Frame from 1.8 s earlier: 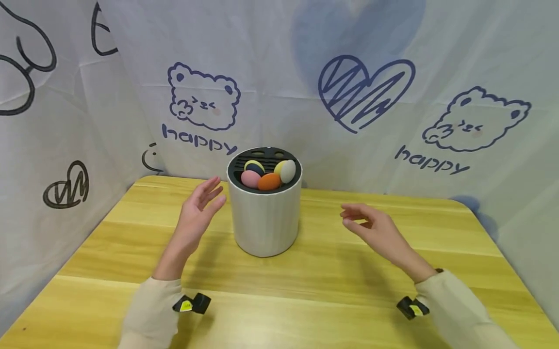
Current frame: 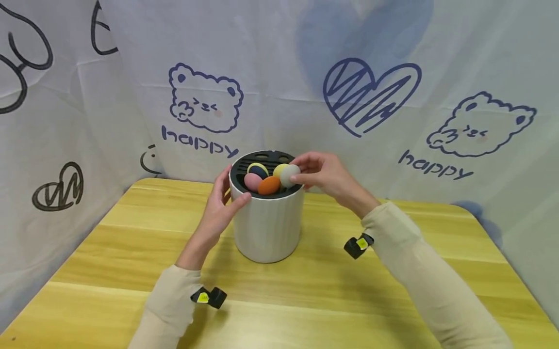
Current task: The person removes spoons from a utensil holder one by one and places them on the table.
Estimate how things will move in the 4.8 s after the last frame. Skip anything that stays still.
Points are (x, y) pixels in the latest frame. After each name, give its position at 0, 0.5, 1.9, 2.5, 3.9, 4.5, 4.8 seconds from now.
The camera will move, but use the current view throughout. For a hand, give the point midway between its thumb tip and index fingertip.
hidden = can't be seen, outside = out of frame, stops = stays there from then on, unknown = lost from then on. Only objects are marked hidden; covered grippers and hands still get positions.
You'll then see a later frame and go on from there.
white plastic spoon: (290, 175) (292, 175) (298, 123) (304, 103) (311, 163) (319, 178) (324, 182)
right hand: (289, 173) (291, 173) (297, 124) (302, 102) (312, 162) (318, 176) (321, 181)

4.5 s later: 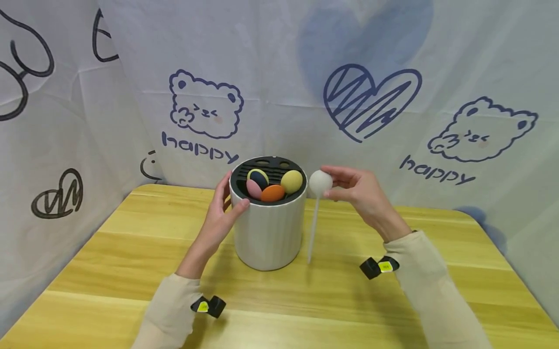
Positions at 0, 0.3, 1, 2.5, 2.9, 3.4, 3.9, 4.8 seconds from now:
white plastic spoon: (320, 183) (325, 188) (324, 207) (322, 236) (322, 242) stops
right hand: (318, 181) (322, 186) (322, 205) (319, 232) (319, 236) (318, 237) (316, 237) (311, 188)

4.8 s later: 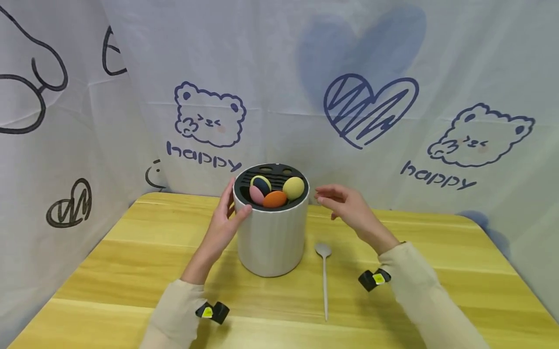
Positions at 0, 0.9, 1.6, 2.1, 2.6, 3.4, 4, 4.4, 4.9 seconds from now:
yellow plastic spoon: (293, 187) (293, 187) (293, 186) (289, 186) (291, 176) (299, 155) (310, 127) (311, 116) (311, 138)
right hand: (313, 194) (292, 187) (292, 187) (290, 186) (293, 175) (300, 154) (309, 128) (310, 116) (309, 137)

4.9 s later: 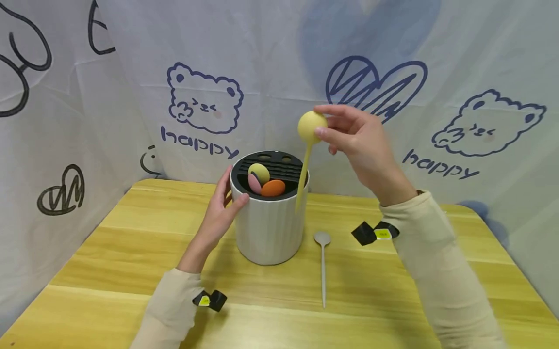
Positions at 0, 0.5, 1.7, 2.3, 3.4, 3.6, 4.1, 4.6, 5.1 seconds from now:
yellow plastic spoon: (312, 127) (309, 167) (323, 209) (326, 216) (344, 230) (345, 232) (341, 238) stops
right hand: (311, 126) (306, 168) (320, 207) (324, 213) (339, 224) (341, 225) (337, 231) stops

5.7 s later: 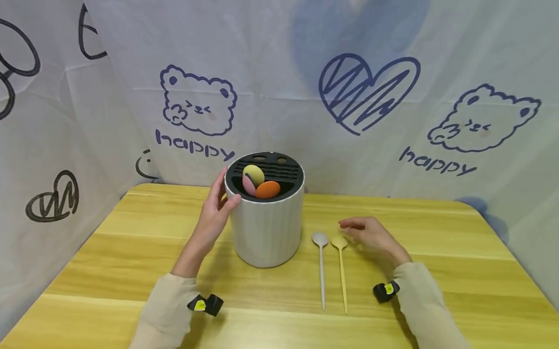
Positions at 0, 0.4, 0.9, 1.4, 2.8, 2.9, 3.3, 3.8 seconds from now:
orange plastic spoon: (267, 190) (267, 190) (267, 190) (267, 190) (268, 189) (268, 189) (269, 185) (274, 168)
right hand: (337, 222) (335, 214) (322, 205) (294, 193) (272, 189) (274, 191) (274, 185) (277, 168)

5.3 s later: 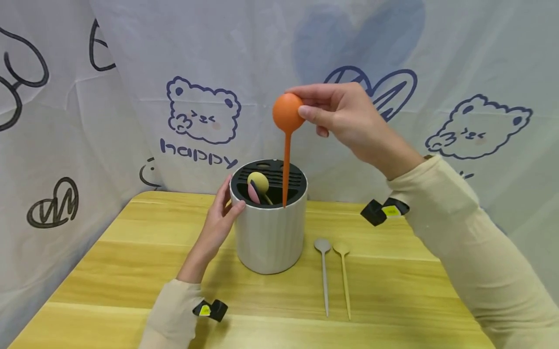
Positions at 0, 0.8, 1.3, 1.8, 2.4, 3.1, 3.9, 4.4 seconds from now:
orange plastic spoon: (288, 111) (295, 141) (301, 153) (302, 172) (312, 193) (328, 214) (355, 235) (358, 240)
right hand: (291, 108) (295, 134) (300, 155) (301, 173) (309, 194) (324, 212) (348, 231) (350, 236)

